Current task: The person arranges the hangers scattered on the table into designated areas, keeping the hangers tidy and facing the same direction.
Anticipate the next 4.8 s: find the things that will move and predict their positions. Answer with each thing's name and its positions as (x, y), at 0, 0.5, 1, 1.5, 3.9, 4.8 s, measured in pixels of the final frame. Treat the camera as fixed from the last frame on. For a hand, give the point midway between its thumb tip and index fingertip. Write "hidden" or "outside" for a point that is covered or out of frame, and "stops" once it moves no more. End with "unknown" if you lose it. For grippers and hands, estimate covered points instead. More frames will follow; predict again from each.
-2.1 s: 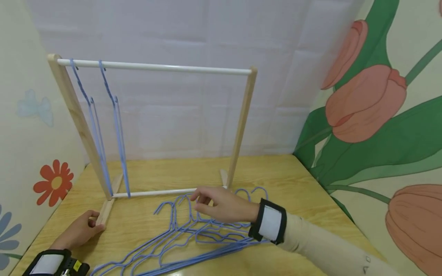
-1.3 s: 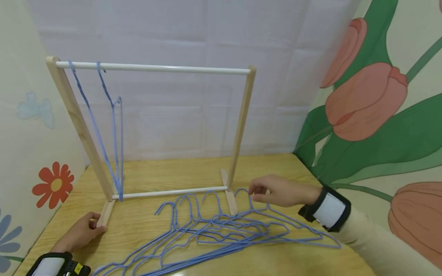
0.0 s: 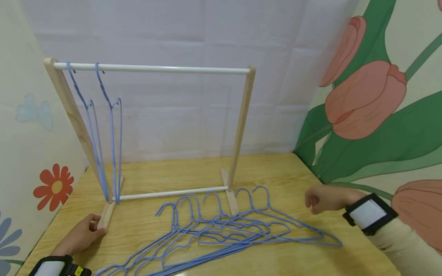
blue wire hanger: (271, 225) (271, 225) (271, 225) hidden (267, 213) (266, 203)
right hand: (320, 212) (325, 215) (326, 226) unknown

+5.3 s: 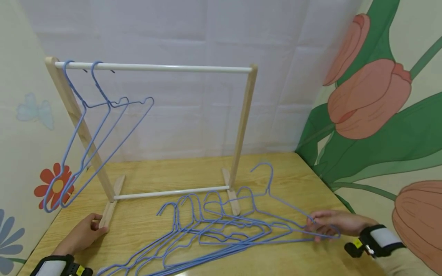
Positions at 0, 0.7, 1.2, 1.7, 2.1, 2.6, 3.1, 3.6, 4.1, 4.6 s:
blue wire hanger: (268, 210) (266, 215) (262, 214) (255, 206) (244, 192) (232, 178) (217, 161) (206, 151) (192, 142) (188, 136)
right hand: (322, 225) (322, 231) (322, 231) (315, 225) (297, 219) (279, 215) (253, 206) (230, 199) (208, 190) (199, 181)

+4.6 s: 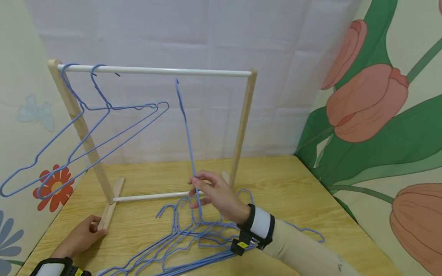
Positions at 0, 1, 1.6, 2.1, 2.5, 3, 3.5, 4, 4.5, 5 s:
blue wire hanger: (188, 138) (159, 130) (159, 133) (155, 134) (152, 134) (146, 134) (142, 134) stops
right hand: (199, 183) (165, 169) (162, 168) (157, 170) (154, 169) (150, 168) (150, 168) (155, 167) (173, 159) (207, 180)

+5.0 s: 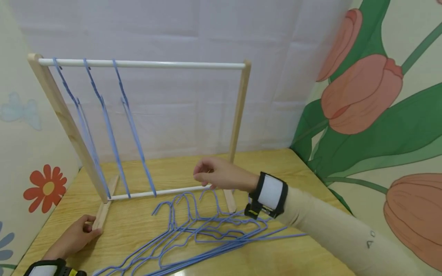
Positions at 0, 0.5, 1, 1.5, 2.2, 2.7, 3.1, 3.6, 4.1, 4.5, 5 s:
right hand: (203, 177) (239, 191) (265, 197) (290, 205) (304, 213) (306, 219) unknown

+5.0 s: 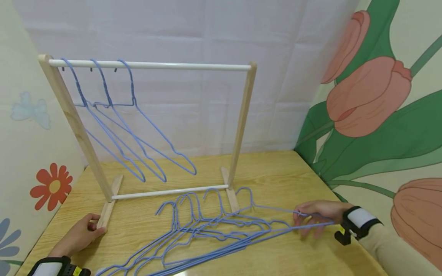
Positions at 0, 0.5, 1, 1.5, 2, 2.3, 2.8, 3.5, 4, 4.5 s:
blue wire hanger: (256, 221) (255, 219) (255, 218) (257, 219) (258, 221) (260, 214) (253, 203) (232, 180) (221, 173) (213, 165)
right hand: (307, 217) (309, 214) (311, 215) (313, 220) (316, 223) (317, 221) (307, 217) (283, 206) (270, 203) (258, 199)

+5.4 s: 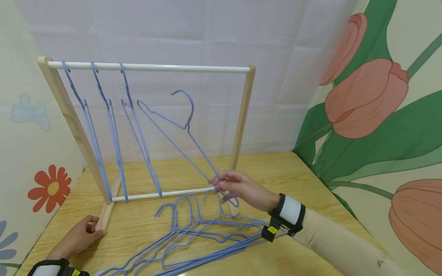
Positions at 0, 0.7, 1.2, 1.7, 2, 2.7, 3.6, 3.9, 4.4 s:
blue wire hanger: (186, 143) (169, 122) (162, 121) (160, 126) (158, 129) (157, 131) stops
right hand: (225, 186) (199, 166) (188, 160) (180, 162) (176, 164) (171, 167) (187, 155) (206, 155) unknown

